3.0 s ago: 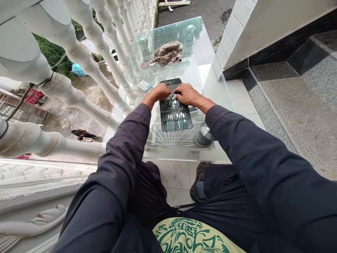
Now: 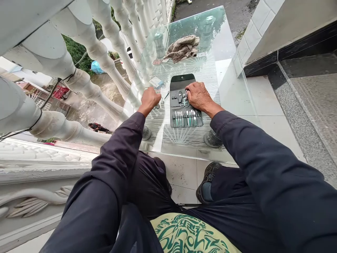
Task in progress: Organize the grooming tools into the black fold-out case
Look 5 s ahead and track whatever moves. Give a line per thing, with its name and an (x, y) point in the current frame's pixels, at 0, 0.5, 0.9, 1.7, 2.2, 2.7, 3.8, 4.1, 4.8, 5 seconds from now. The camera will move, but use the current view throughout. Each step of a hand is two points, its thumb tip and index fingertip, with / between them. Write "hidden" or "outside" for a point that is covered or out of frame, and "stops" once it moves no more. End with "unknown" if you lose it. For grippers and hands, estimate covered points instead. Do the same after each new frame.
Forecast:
black fold-out case: (185, 102) (184, 102) (185, 101) (184, 101) (185, 102) (185, 102) (191, 100) stops
small silver scissors: (185, 101) (185, 101) (185, 101) (185, 101) (185, 99) (184, 100) (170, 97) stops
right hand: (187, 92)/(182, 90) (187, 93)/(181, 90) (187, 92)/(182, 90) (191, 88)/(188, 89) (188, 92)/(184, 91) (187, 92)/(183, 92) (191, 93)/(189, 90) (193, 89)/(191, 90) (193, 89)/(192, 88) (191, 80)/(193, 79)

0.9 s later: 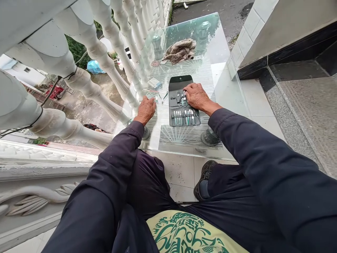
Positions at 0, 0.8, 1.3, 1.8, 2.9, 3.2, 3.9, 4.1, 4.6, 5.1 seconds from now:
black fold-out case: (183, 102) (182, 102) (182, 102) (183, 102) (188, 101) (187, 101) (188, 101) (189, 102) (188, 103) (192, 103)
small silver scissors: (183, 101) (183, 101) (183, 100) (183, 100) (169, 98) stops
small silver nail clipper: hidden (187, 97) (187, 97) (187, 97) (190, 92) (190, 93) (191, 94) (193, 93) (170, 93) (174, 91)
left hand: (153, 103)/(156, 101) (177, 110)/(182, 108) (179, 107)/(180, 110) (177, 109)/(179, 110) (165, 102)/(168, 105) (164, 99)/(168, 99) (197, 123)/(197, 122) (197, 124)/(198, 123) (201, 124)/(198, 123) (200, 122)/(201, 124)
right hand: (184, 93)/(179, 91) (189, 89)/(186, 90) (186, 93)/(181, 92) (184, 93)/(181, 93) (189, 94)/(187, 91) (190, 90)/(189, 91) (190, 90)/(190, 90) (188, 81)/(190, 81) (169, 88)/(169, 86) (166, 90)/(170, 85)

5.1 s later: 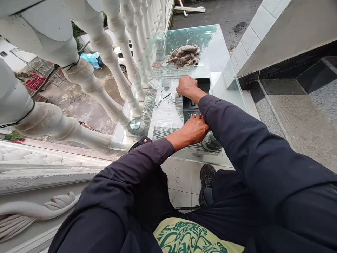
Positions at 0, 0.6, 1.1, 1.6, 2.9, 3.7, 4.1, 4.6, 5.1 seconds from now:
large dark nail clipper: hidden (202, 100) (201, 100) (202, 100) (178, 83) (185, 88) (185, 91) stops
left hand: (205, 127)/(204, 129) (204, 126)/(203, 128) (205, 125)/(203, 127) (205, 127)/(203, 127) (207, 131)/(207, 131) (173, 104)/(175, 94) (159, 104)/(158, 93) (155, 98)/(160, 90) (154, 99)/(155, 90)
right hand: (169, 93)/(173, 87) (205, 97)/(205, 97) (202, 99)/(207, 100) (201, 99)/(206, 98) (173, 79)/(176, 73) (180, 89)/(183, 82) (184, 89)/(184, 82) stops

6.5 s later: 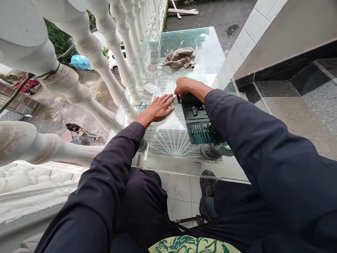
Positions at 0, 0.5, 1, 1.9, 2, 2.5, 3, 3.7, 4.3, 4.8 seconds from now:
dark nail clipper: hidden (205, 106) (202, 106) (184, 78) (183, 84) (181, 96) hidden hidden hidden hidden
thin metal pick: hidden hidden hidden hidden hidden hidden (224, 133) (220, 132) (218, 129) (227, 112)
left hand: (173, 109)/(175, 99) (180, 110)/(184, 98) (192, 126)/(195, 123) (195, 129)/(196, 126) (195, 130)/(195, 126) (195, 128)/(198, 121) (191, 125)/(189, 126) (211, 151)/(213, 143) (211, 151)/(210, 148) (209, 151)/(210, 147)
right hand: (175, 97)/(178, 95) (204, 101)/(207, 102) (200, 105)/(201, 105) (179, 75)/(184, 75) (179, 81)/(183, 80) (186, 85)/(190, 91) (219, 127)/(222, 129) (215, 127)/(215, 122) (212, 122)/(214, 120) (219, 106)/(224, 108)

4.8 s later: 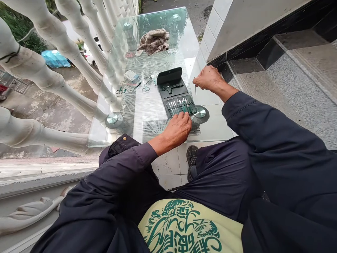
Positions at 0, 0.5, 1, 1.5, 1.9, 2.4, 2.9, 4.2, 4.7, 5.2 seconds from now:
thin metal stick tool: hidden hidden (188, 105) (189, 88) (195, 93) stops
right hand: (191, 85)/(196, 86) (196, 91)/(197, 93) (189, 104)/(188, 99) (186, 82)/(191, 82) (194, 90)/(194, 93) (190, 98)/(192, 100) (193, 109)/(194, 110) (192, 109)/(193, 107) (191, 110)/(192, 106) (189, 111)/(193, 109)

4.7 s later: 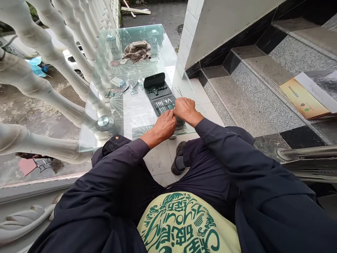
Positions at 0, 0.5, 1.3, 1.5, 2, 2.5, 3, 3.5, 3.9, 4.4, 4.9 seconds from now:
slim metal manicure tool: (174, 109) (174, 108) (174, 108) (174, 107) (175, 108) (182, 101) (174, 94) hidden hidden hidden (180, 93)
left hand: (171, 121)/(173, 121) (171, 121)/(172, 118) (173, 121)/(173, 122) (173, 121)/(173, 121) (174, 120)/(173, 121) (173, 121)/(172, 119) (174, 122)/(172, 119) (173, 123)/(172, 118) (173, 122)/(171, 116) (173, 123)/(172, 114) (170, 123)/(167, 112)

